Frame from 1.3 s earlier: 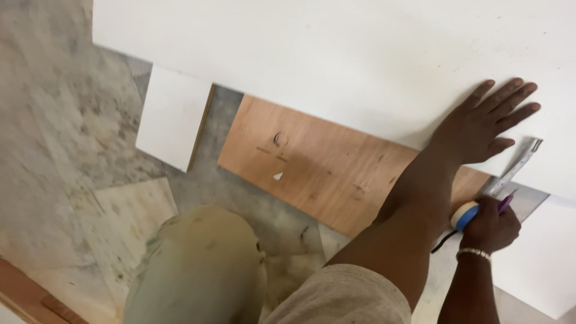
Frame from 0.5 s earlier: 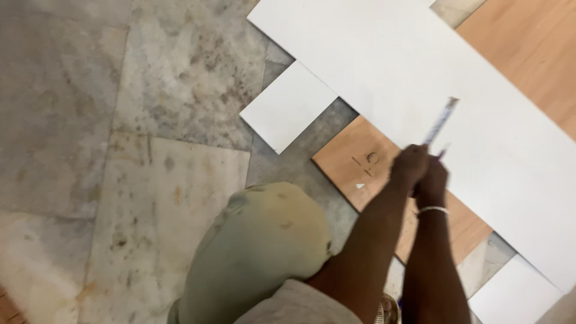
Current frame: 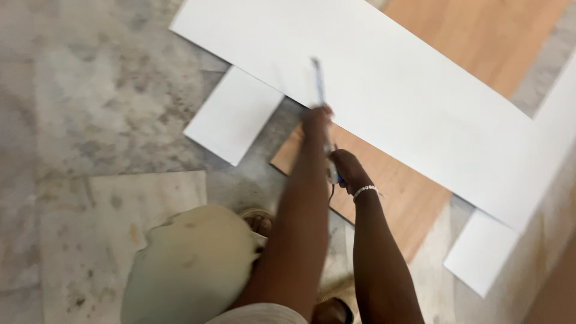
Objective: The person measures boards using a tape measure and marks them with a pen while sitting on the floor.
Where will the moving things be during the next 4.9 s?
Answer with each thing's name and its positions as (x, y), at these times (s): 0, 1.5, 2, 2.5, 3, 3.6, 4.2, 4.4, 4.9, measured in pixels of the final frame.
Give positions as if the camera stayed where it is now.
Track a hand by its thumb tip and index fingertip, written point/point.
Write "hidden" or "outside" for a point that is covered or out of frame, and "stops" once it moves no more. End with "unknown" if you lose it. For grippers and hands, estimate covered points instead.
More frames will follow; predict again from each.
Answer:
blue and white tape measure: (334, 173) (453, 215) (453, 220) (437, 203) (429, 217) (425, 185) (400, 170) (429, 199) (422, 213)
purple cutter knife: hidden (460, 211) (461, 217) (440, 195) (430, 206) (422, 164) (406, 158) (428, 182) (416, 195)
large white laminate sheet: (360, 90) (360, 90) (370, 96) (304, 107) (312, 115) (357, 113) stops
left hand: (309, 88)/(313, 89) (286, 103)/(288, 105) (292, 71)/(287, 80) (257, 103)/(236, 107) (283, 132)/(254, 138) (332, 89)/(340, 97) (342, 119)/(343, 124) (290, 77)/(292, 83) (359, 156)/(362, 164)
right hand: (331, 153)/(330, 162) (453, 215)/(457, 220) (455, 221)/(459, 226) (433, 199)/(438, 204) (423, 211)/(428, 215) (416, 171)/(418, 176) (409, 168)/(410, 171) (422, 187)/(425, 189) (413, 202)/(416, 200)

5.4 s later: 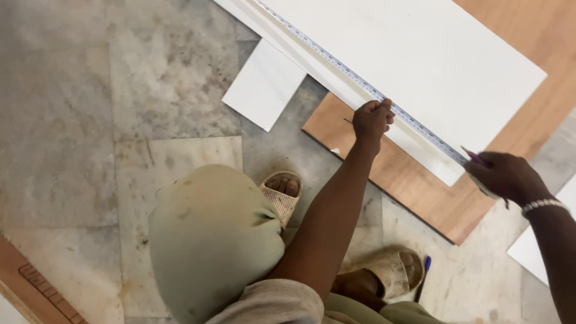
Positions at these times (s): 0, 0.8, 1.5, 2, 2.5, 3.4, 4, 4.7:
blue and white tape measure: (480, 180) (484, 192) (476, 190) (471, 186) (471, 183) (466, 185) stops
purple cutter knife: (477, 159) (478, 171) (470, 170) (470, 169) (472, 168) (465, 169) (459, 162) (455, 160)
left hand: (389, 100)/(388, 111) (379, 100)/(377, 110) (358, 95)/(358, 100) (359, 91)/(361, 98) (362, 91)/(363, 99) (373, 116)/(373, 119) (416, 156)/(418, 139) (422, 173)/(417, 143)
right hand: (465, 165)/(474, 167) (468, 177)/(476, 178) (462, 177)/(468, 178) (461, 174)/(468, 176) (462, 173)/(468, 174) (456, 174)/(464, 176) (450, 170)/(453, 172) (443, 171)/(449, 172)

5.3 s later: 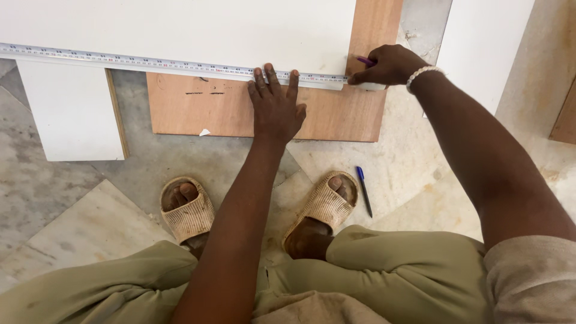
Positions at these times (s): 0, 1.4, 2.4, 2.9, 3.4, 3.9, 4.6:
blue and white tape measure: (369, 85) (315, 79) (325, 77) (329, 86) (367, 91) (357, 93) (352, 95)
purple cutter knife: (366, 61) (387, 62) stops
black pen with blue cap: (364, 191) (365, 192) (283, 46) (288, 55) (330, 56) (335, 57) (328, 59)
left hand: (303, 105)/(293, 71) (307, 108)/(295, 73) (311, 108)/(275, 70) (314, 101)/(292, 69) (301, 110)/(286, 73) (291, 111)/(277, 77) (290, 112)/(277, 78)
right hand: (349, 85)/(374, 80) (360, 182)/(371, 181) (295, 40)/(294, 42) (291, 49)/(298, 55) (351, 41)/(347, 53) (352, 43)/(341, 51) (344, 44)/(332, 51)

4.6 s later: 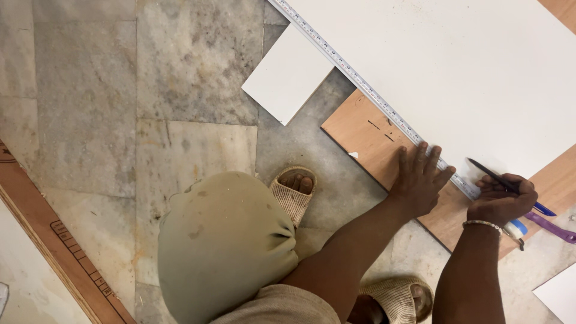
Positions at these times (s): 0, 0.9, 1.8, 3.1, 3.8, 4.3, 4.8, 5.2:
blue and white tape measure: (515, 229) (507, 223) (508, 226) (528, 228) (528, 222) (505, 217) (524, 229) (525, 227)
black pen with blue cap: (511, 186) (501, 181) (504, 183) (520, 194) (512, 185) (508, 190) (522, 198) (522, 200)
right hand: (527, 185)/(510, 182) (514, 179)/(499, 176) (521, 183)/(502, 177) (504, 180)/(503, 183) (494, 178)/(502, 180) (496, 174)/(499, 167) (517, 180)/(510, 179) (482, 180)/(494, 181)

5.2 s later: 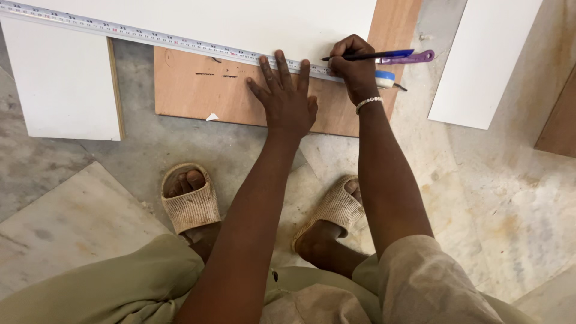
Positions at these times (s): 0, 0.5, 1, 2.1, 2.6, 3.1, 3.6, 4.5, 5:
left hand: (314, 98)/(304, 60) (314, 99)/(305, 59) (294, 38)/(287, 21) (309, 92)/(312, 67) (315, 94)/(306, 64) stops
right hand: (331, 60)/(339, 53) (329, 61)/(338, 57) (330, 59)/(340, 55) (330, 62)/(340, 58) (327, 64)/(336, 62) stops

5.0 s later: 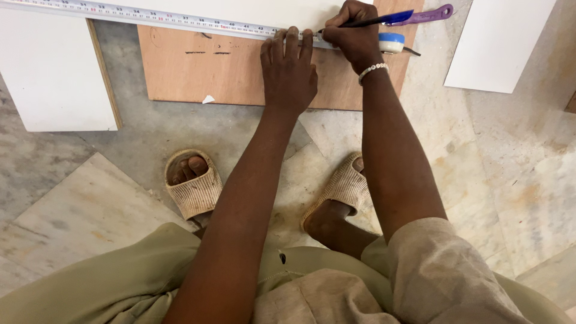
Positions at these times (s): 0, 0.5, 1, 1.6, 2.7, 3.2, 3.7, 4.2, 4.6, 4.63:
blue and white tape measure: (391, 43) (391, 44) (385, 41) (324, 38) outside (319, 5) outside outside outside outside
black pen with blue cap: (366, 22) (367, 23) (365, 23) (319, 75) (316, 54) (303, 50) (311, 60) (294, 21) (298, 10) (299, 10)
left hand: (312, 69)/(305, 31) (314, 68)/(306, 31) (311, 66)/(304, 28) (291, 61)/(293, 39) outside outside outside outside outside outside
right hand: (325, 31)/(337, 28) (326, 28)/(338, 27) (328, 4)/outside (324, 45)/(316, 43) (324, 13)/(317, 8) (312, 15)/(306, 4) (326, 17)/outside outside outside outside

